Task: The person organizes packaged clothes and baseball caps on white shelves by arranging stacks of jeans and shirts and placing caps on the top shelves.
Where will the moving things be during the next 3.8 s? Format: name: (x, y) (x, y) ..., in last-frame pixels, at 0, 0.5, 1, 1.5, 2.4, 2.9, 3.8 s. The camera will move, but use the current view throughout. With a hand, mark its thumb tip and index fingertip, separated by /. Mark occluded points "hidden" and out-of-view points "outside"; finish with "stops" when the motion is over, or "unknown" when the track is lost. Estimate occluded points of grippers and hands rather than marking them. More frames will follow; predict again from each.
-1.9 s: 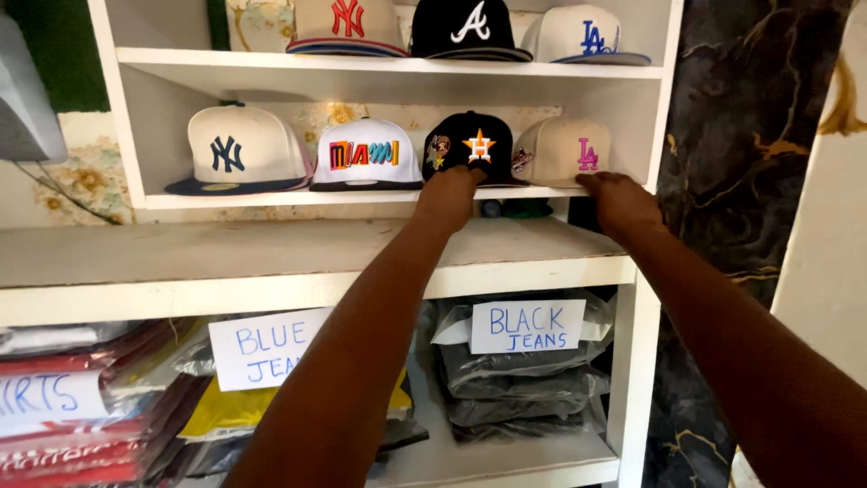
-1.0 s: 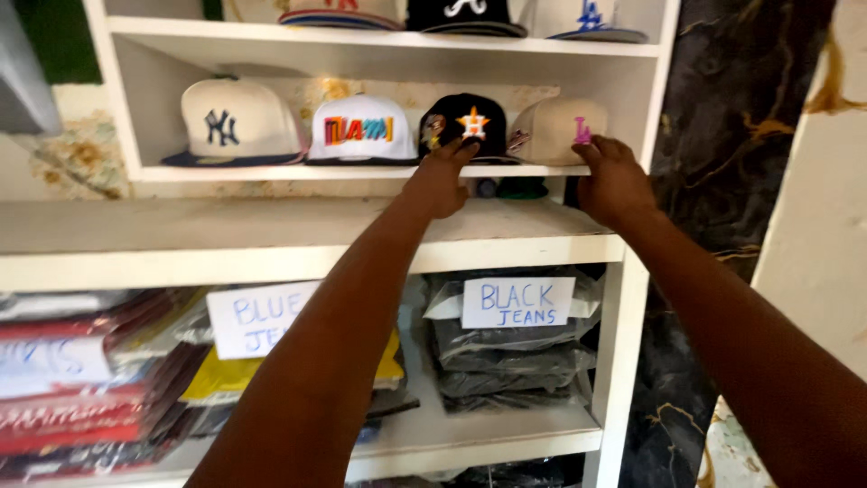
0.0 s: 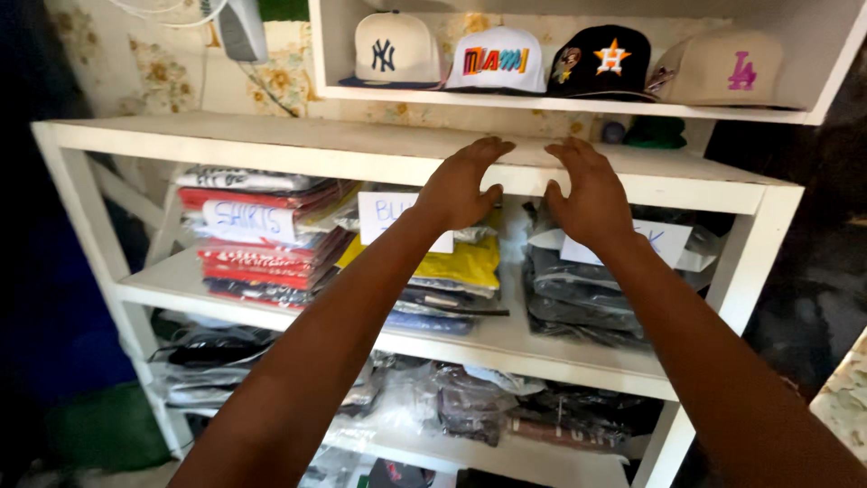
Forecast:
left hand: (497, 193)/(509, 144) (443, 220)/(447, 167) (360, 216)/(358, 164) (282, 209)/(276, 158) (236, 212)/(230, 165) (246, 209)/(251, 186) (214, 237)/(219, 232)
right hand: (550, 188)/(551, 148) (487, 218)/(484, 178) (409, 216)/(406, 178) (330, 210)/(328, 173) (296, 216)/(294, 181) (294, 216)/(293, 182) (340, 261)/(341, 256)

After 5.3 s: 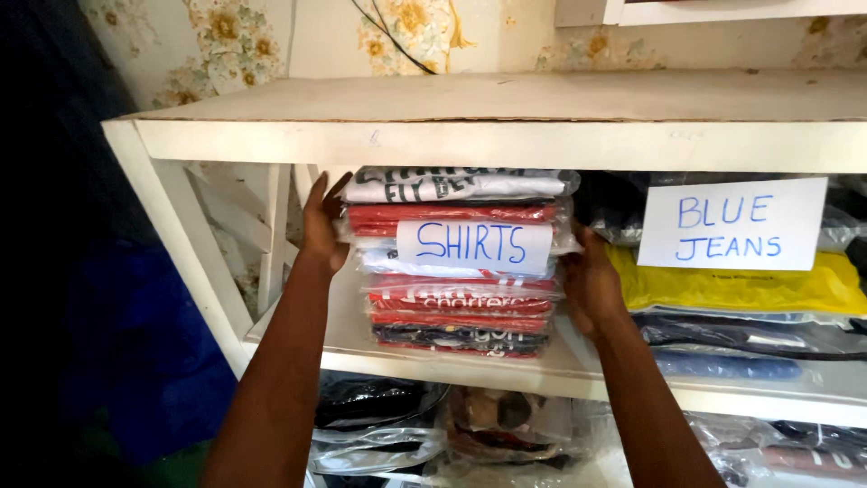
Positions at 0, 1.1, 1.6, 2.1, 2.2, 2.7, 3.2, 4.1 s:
left hand: (323, 178)/(354, 181) (313, 199)/(351, 196) (351, 268)/(377, 268) (472, 357)/(490, 370) (509, 360)/(522, 365) (572, 318)/(561, 295) (562, 310)/(571, 298) (570, 320)/(569, 319)
right hand: (593, 230)/(566, 222) (588, 209)/(561, 200) (575, 294)/(544, 289) (568, 352)/(548, 346) (586, 370)/(565, 364) (860, 381)/(827, 367) (861, 337)/(810, 318) (807, 332)/(751, 326)

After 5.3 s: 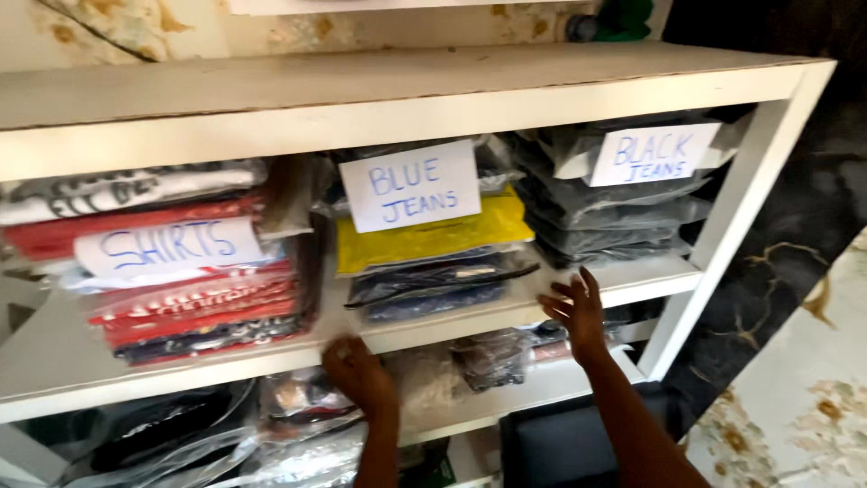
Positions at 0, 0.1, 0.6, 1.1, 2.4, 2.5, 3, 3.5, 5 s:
left hand: (360, 342)/(359, 339) (416, 356)/(418, 352) (573, 256)/(551, 244) (583, 258)/(555, 240) (564, 322)/(559, 303) (545, 318)/(542, 299) (400, 266)/(392, 272) (370, 263)/(378, 270) (474, 246)/(475, 250)
right hand: (578, 279)/(576, 271) (611, 283)/(610, 274) (688, 240)/(672, 240) (676, 242)/(666, 239) (599, 301)/(602, 278) (585, 296)/(592, 270) (492, 253)/(494, 253) (491, 245)/(486, 253) (529, 237)/(522, 237)

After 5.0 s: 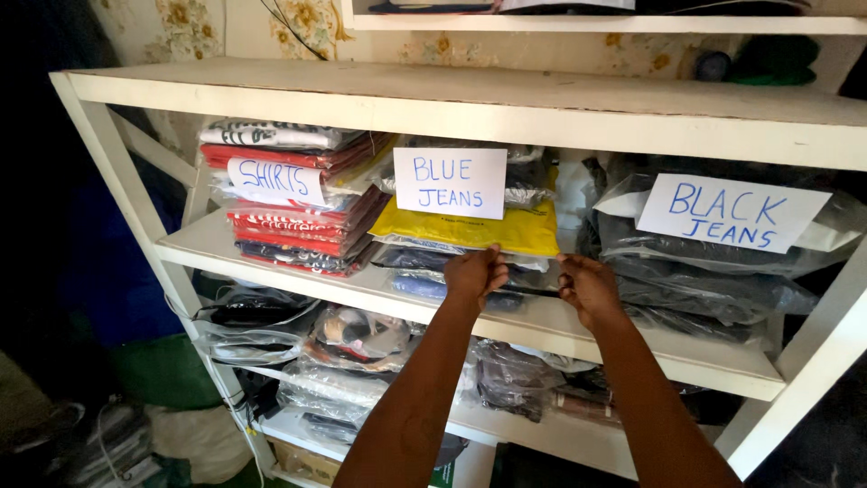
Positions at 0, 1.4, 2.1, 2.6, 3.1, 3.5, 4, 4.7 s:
left hand: (497, 248)/(498, 253) (475, 241)/(472, 253) (471, 241)/(465, 249) (472, 244)/(469, 260) (474, 236)/(481, 253) (444, 218)/(455, 233) (420, 209)/(435, 226) outside
right hand: (563, 262)/(558, 261) (498, 245)/(497, 248) (553, 254)/(550, 260) (557, 262)/(553, 268) (558, 260)/(554, 272) (530, 251)/(522, 263) (521, 239)/(510, 247) outside/(726, 34)

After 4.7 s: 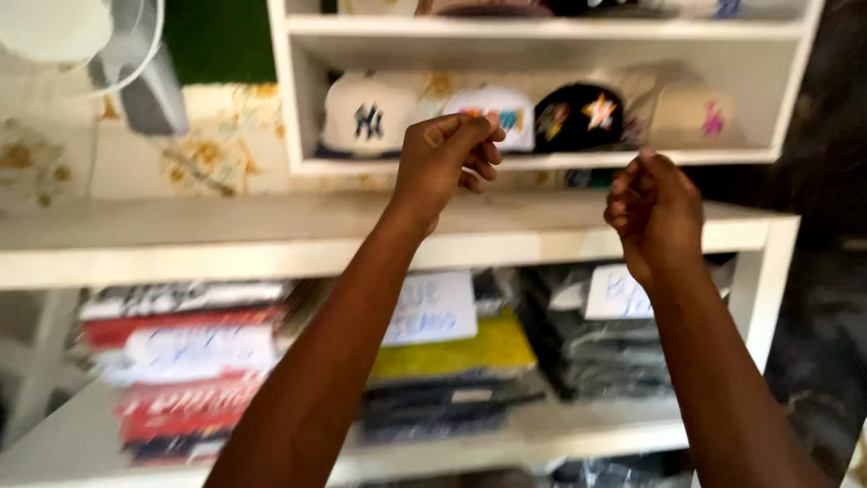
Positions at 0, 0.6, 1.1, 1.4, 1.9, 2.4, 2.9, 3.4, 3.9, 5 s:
cream LA Dodgers cap with blue brim: (715, 7) (715, 7) outside outside (706, 53) (529, 326) (608, 456) outside outside outside
left hand: (487, 122)/(497, 143) (607, 26)/(597, 30) (630, 33)/outside (636, 43)/outside (639, 131)/(651, 125) (466, 331)/(520, 325) (528, 433)/(585, 425) outside outside outside
right hand: (653, 152)/(641, 173) (708, 6)/(719, 7) (723, 17)/outside outside (724, 201)/(739, 162) outside/(515, 419) outside outside outside outside

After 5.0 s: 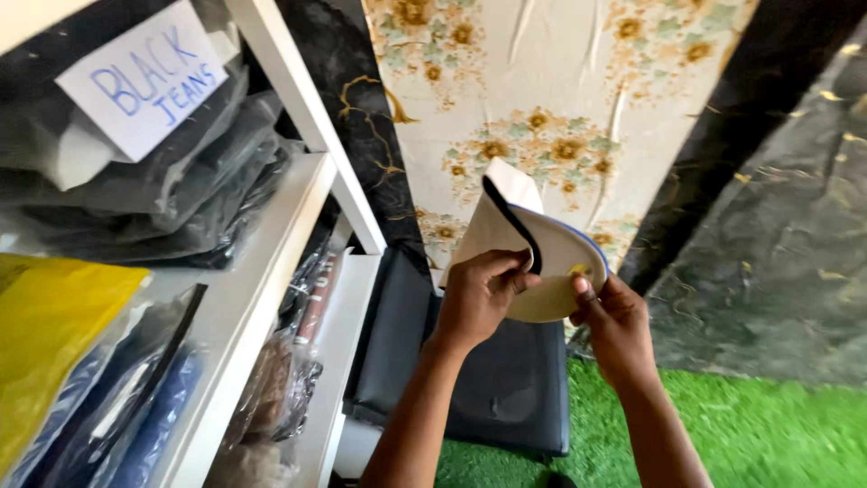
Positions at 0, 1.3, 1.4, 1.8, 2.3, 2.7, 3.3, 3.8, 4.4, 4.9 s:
cream LA Dodgers cap with blue brim: (522, 244) (536, 229) (544, 227) (575, 185) (561, 200) (561, 176) (581, 204) (572, 196) (567, 224) (569, 232)
left hand: (533, 273)/(524, 258) (426, 218)/(504, 178) (486, 205)/(526, 183) (497, 195)/(531, 182) (474, 208)/(513, 195) (468, 227)/(512, 187) (452, 232)/(511, 201) (436, 227)/(493, 203) (447, 233)/(501, 213) (450, 244)/(500, 225)
right hand: (579, 281)/(569, 274) (581, 289)/(568, 282) (581, 278)/(567, 278) (626, 254)/(618, 243) (665, 247)/(625, 241) (644, 238)/(615, 225) (748, 134)/(664, 128) (708, 148)/(644, 146) (680, 197)/(632, 183) (686, 207)/(632, 190)

